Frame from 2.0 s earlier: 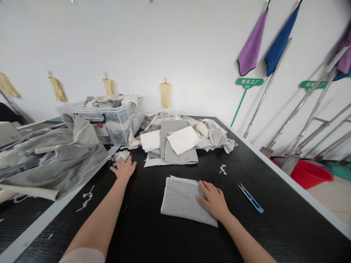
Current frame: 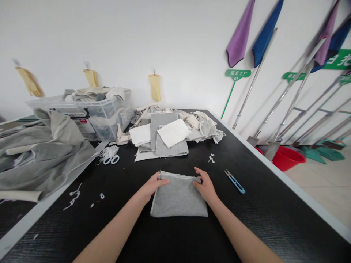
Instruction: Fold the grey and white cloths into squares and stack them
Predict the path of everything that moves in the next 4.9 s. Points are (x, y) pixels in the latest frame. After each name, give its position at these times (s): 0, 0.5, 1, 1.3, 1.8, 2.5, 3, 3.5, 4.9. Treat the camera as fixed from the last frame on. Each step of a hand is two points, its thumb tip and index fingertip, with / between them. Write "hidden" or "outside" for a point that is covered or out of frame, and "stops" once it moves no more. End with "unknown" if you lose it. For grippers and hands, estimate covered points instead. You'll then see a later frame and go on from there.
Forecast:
grey cloth: (179, 196) (178, 196) (179, 198) (156, 177) (162, 190) (161, 186) (162, 188) (142, 188) (120, 162)
left hand: (168, 181)/(168, 175) (167, 183)/(168, 178) (169, 185)/(169, 180) (153, 166)/(152, 158) (158, 184)/(165, 171) (172, 196)/(175, 196) (153, 174)/(148, 176) (136, 175)/(139, 170) unknown
right hand: (197, 182)/(195, 168) (197, 183)/(195, 168) (196, 182)/(196, 167) (196, 178)/(199, 165) (197, 179)/(199, 166) (173, 178)/(170, 174) (179, 176)/(176, 168) (178, 176)/(176, 166) (177, 177)/(174, 167)

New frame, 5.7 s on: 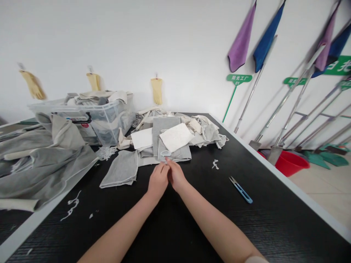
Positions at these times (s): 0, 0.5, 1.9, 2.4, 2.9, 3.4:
scissors with pale handles: (165, 162) (196, 168) (245, 170) (249, 171) stops
left hand: (167, 169)/(170, 169) (177, 168)/(177, 161) (122, 171)/(120, 167) (128, 160)/(127, 156) (128, 157)/(126, 155) (163, 152)/(164, 151)
right hand: (168, 160)/(164, 159) (199, 158)/(196, 166) (242, 161)/(246, 160) (236, 171)/(236, 168) (227, 177)/(225, 175) (180, 179)/(177, 177)

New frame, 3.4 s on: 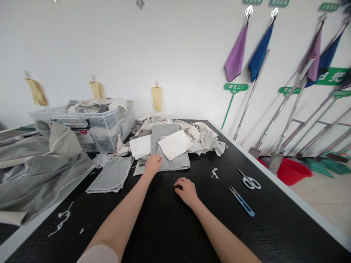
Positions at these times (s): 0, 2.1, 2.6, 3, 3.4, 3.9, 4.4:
white cloth: (175, 145) (181, 154) (179, 192) (180, 193) (180, 193) (185, 213) (182, 227)
left hand: (160, 160)/(162, 159) (175, 118)/(174, 113) unknown
right hand: (177, 190)/(175, 188) (180, 175)/(174, 171) (210, 186)/(209, 176) (199, 181)/(198, 177) (201, 214)/(193, 217) (240, 262)/outside (218, 207)/(219, 206)

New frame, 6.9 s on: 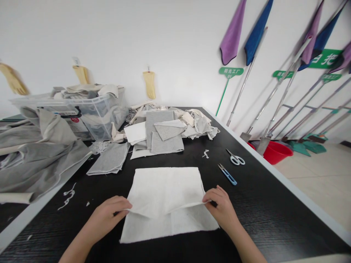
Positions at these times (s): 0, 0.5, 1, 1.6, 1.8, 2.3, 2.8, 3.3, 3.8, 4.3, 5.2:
white cloth: (167, 201) (167, 202) (168, 204) (165, 193) (173, 200) (173, 199) (174, 200) (172, 194) (168, 168) (160, 160) (167, 188)
left hand: (128, 212)/(132, 211) (122, 232)/(126, 236) (134, 201)/(134, 200) (146, 187)/(150, 176) (148, 206)/(152, 204) (151, 179)/(148, 184) (155, 189)/(153, 176) (152, 184)/(149, 168) (142, 165)/(143, 161) (139, 150)/(136, 146) (145, 166)/(144, 162)
right hand: (208, 202)/(204, 203) (217, 219)/(212, 223) (206, 213)/(199, 204) (196, 183)/(186, 173) (202, 178)/(193, 167) (189, 176)/(188, 165) (188, 182)/(190, 167) (190, 177)/(194, 161) (196, 162)/(195, 159) (187, 151)/(187, 150) (213, 169)/(217, 162)

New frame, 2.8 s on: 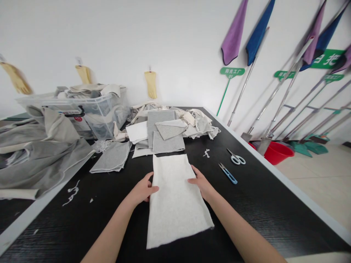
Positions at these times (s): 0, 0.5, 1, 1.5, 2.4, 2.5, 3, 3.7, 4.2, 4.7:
white cloth: (175, 197) (174, 192) (170, 166) (163, 159) (168, 184) stops
blue thread snips: (229, 174) (229, 174) (229, 174) (229, 174) (229, 174) (229, 174) (225, 174) (184, 173) (176, 178) (166, 175)
left hand: (156, 187)/(155, 174) (154, 182)/(151, 166) (145, 162)/(146, 158) (142, 148)/(139, 144) (147, 164)/(146, 160) (151, 165)/(151, 161) (155, 169)/(157, 165) (185, 178)/(185, 172) (172, 171)/(178, 176) (162, 168)/(169, 172)
right hand: (189, 181)/(191, 166) (191, 175)/(195, 160) (197, 161)/(197, 157) (189, 149)/(189, 148) (214, 168)/(218, 161) (218, 171)/(224, 164) (223, 174)/(224, 164) (182, 166)/(178, 166) (183, 173)/(177, 169) (202, 204)/(192, 191)

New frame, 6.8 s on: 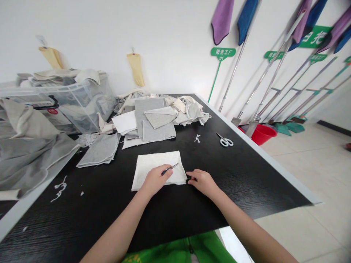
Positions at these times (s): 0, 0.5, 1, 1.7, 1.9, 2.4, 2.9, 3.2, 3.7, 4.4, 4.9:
blue thread snips: (168, 169) (168, 169) (166, 167) (166, 167) (166, 167) (168, 169) (175, 177) (179, 181) (181, 182) (181, 182) (176, 175)
left hand: (172, 171)/(174, 168) (170, 171)/(172, 167) (169, 168)/(170, 166) (169, 168)/(169, 167) (169, 168)/(170, 167) (170, 170)/(170, 166) (176, 180)/(176, 173) (178, 183)/(178, 176) (180, 186)/(180, 179) (181, 186)/(179, 181) (176, 179)/(174, 171)
right hand: (190, 180)/(186, 175) (207, 166)/(204, 164) (197, 180)/(191, 168) (191, 186)/(190, 175) (189, 183)/(188, 179) (190, 178)/(188, 180) (193, 178)/(190, 180) (193, 179)/(190, 181) (192, 179)/(190, 182) (193, 179)/(190, 181) (201, 166)/(199, 168)

